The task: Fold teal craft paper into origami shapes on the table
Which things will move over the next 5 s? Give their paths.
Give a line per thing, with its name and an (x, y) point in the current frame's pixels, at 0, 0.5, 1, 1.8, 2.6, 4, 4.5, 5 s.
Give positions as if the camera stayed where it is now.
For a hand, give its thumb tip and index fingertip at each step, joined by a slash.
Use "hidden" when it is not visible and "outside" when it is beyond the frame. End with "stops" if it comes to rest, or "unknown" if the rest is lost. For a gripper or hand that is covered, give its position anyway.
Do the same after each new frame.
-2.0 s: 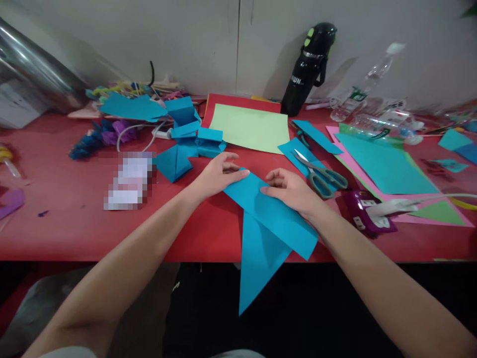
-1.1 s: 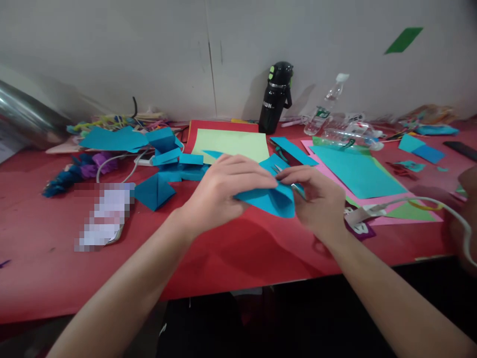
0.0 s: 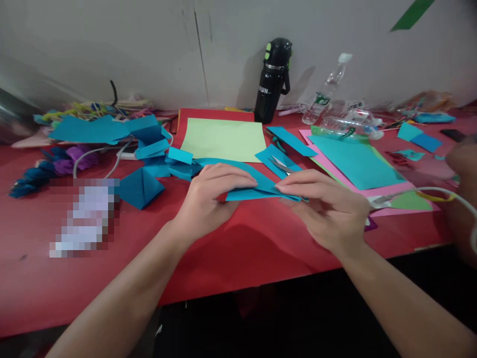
teal folded paper with a pointed end: (257, 186) (260, 185) (263, 184) (264, 182) (258, 189) (247, 224) (247, 219) (248, 218)
left hand: (252, 194)/(263, 190) (262, 195)/(271, 198) (265, 198)/(272, 199) (267, 197)/(269, 195) (248, 199)/(260, 187) (255, 206)/(252, 198) (257, 200)/(253, 192) (258, 199)/(253, 191)
right hand: (286, 199)/(281, 191) (282, 198)/(281, 190) (285, 193)/(281, 192) (277, 193)/(278, 189) (263, 192)/(261, 196) (269, 208)/(274, 209) (269, 204)/(277, 210) (267, 197)/(292, 207)

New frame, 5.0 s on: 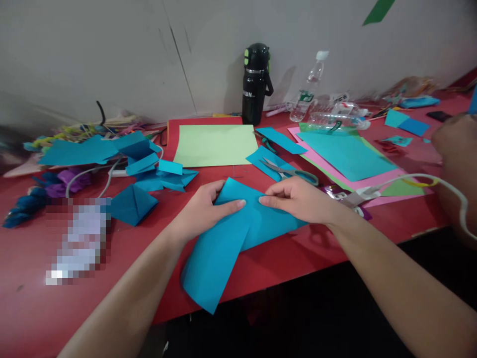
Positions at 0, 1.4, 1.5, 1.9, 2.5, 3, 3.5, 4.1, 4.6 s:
teal folded paper with a pointed end: (241, 225) (240, 223) (239, 223) (241, 219) (248, 202) (248, 190) (252, 196) (248, 207) (242, 224)
left hand: (248, 204)/(245, 196) (247, 203)/(242, 196) (247, 203)/(242, 197) (235, 187)/(227, 201) (231, 186)/(227, 198) (222, 182)/(217, 191) (217, 193)/(207, 205) (247, 216)/(252, 196) (243, 254)/(243, 215)
right hand: (257, 202)/(284, 209) (256, 200)/(267, 210) (256, 200)/(266, 210) (259, 195)/(266, 205) (268, 183)/(272, 194) (271, 174)/(278, 186) (271, 181)/(278, 192) (267, 189)/(275, 197) (260, 201)/(266, 207)

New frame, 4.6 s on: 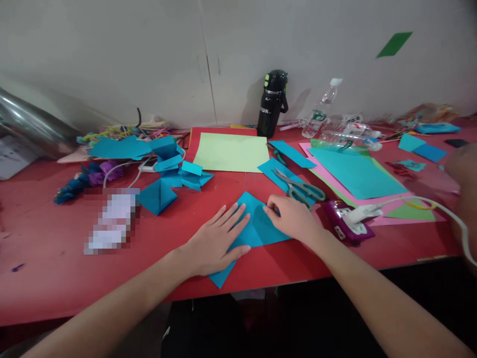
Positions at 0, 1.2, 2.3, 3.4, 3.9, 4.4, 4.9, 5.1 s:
left hand: (248, 251)/(251, 217) (227, 294)/(233, 242) (204, 326)/(208, 267) (182, 224)/(202, 196) (182, 175)/(215, 159) (193, 177)/(232, 164) (199, 145)/(215, 175) (177, 146)/(218, 152)
right hand: (267, 207)/(273, 212) (231, 226)/(229, 201) (233, 225)/(230, 201) (249, 197)/(249, 201) (250, 208)/(247, 177) (247, 206)/(244, 176) (262, 189)/(264, 199) (282, 178)/(264, 166)

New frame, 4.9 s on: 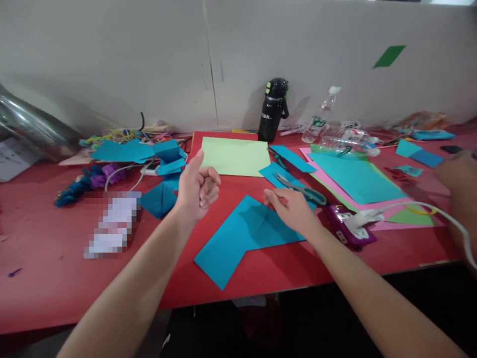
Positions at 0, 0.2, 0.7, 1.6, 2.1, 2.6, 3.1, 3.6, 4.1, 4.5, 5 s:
teal folded paper with a pointed end: (247, 229) (247, 229) (247, 229) (247, 229) (248, 226) (249, 228) (247, 228) (246, 226) (260, 216) (259, 212) (258, 209)
left hand: (206, 149)/(221, 179) (184, 150)/(223, 155) (171, 156)/(222, 154) (235, 187)/(237, 195) (246, 212)/(241, 206) (249, 215)/(244, 205) (248, 215)/(241, 206) (248, 200)/(245, 204) (241, 204)/(238, 212) (227, 196)/(227, 203) (221, 186)/(221, 191)
right hand: (265, 193)/(267, 202) (287, 182)/(268, 170) (337, 168)/(275, 164) (327, 159)/(271, 173) (282, 199)/(277, 200) (269, 206)/(267, 206) (265, 202)/(263, 199) (259, 200)/(260, 198) (272, 184)/(272, 193) (275, 185)/(274, 187) (279, 183)/(279, 185)

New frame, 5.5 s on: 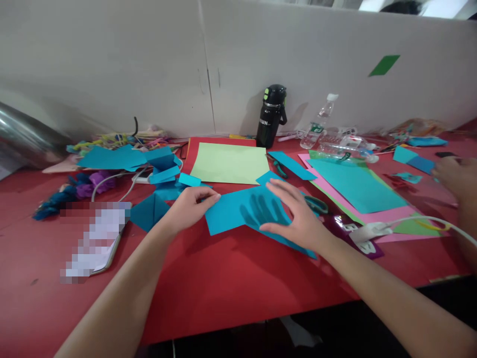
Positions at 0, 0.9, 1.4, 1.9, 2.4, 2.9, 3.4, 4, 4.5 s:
teal folded paper with a pointed end: (256, 211) (262, 259) (266, 275) (270, 270) (287, 256) (279, 265) (278, 273) (255, 246) (244, 236)
left hand: (222, 196)/(222, 203) (237, 213)/(239, 218) (245, 230)/(246, 237) (240, 231)/(242, 237) (226, 224)/(226, 230) (247, 224)/(247, 224) (250, 225)/(250, 232) (227, 207)/(227, 213) (212, 198)/(210, 204)
right hand: (264, 223)/(266, 184) (255, 225)/(254, 231) (252, 236)/(250, 242) (256, 235)/(251, 241) (268, 228)/(266, 236) (264, 230)/(262, 236) (257, 232)/(255, 237) (268, 224)/(268, 229) (275, 218)/(276, 223)

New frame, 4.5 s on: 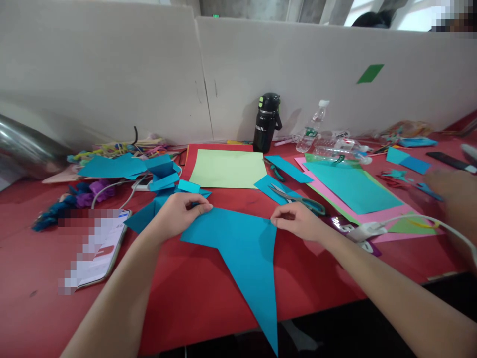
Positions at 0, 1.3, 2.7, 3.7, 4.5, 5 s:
teal folded paper with a pointed end: (243, 241) (254, 254) (271, 266) (275, 248) (276, 270) (244, 242)
left hand: (211, 204)/(210, 210) (233, 220)/(230, 224) (239, 231)/(243, 234) (213, 217)/(211, 219) (240, 228)/(241, 235) (208, 215)/(207, 219)
right hand: (274, 221)/(275, 227) (260, 229)/(258, 233) (252, 230)/(251, 233) (263, 222)/(258, 224) (252, 232)/(249, 236) (270, 221)/(269, 226)

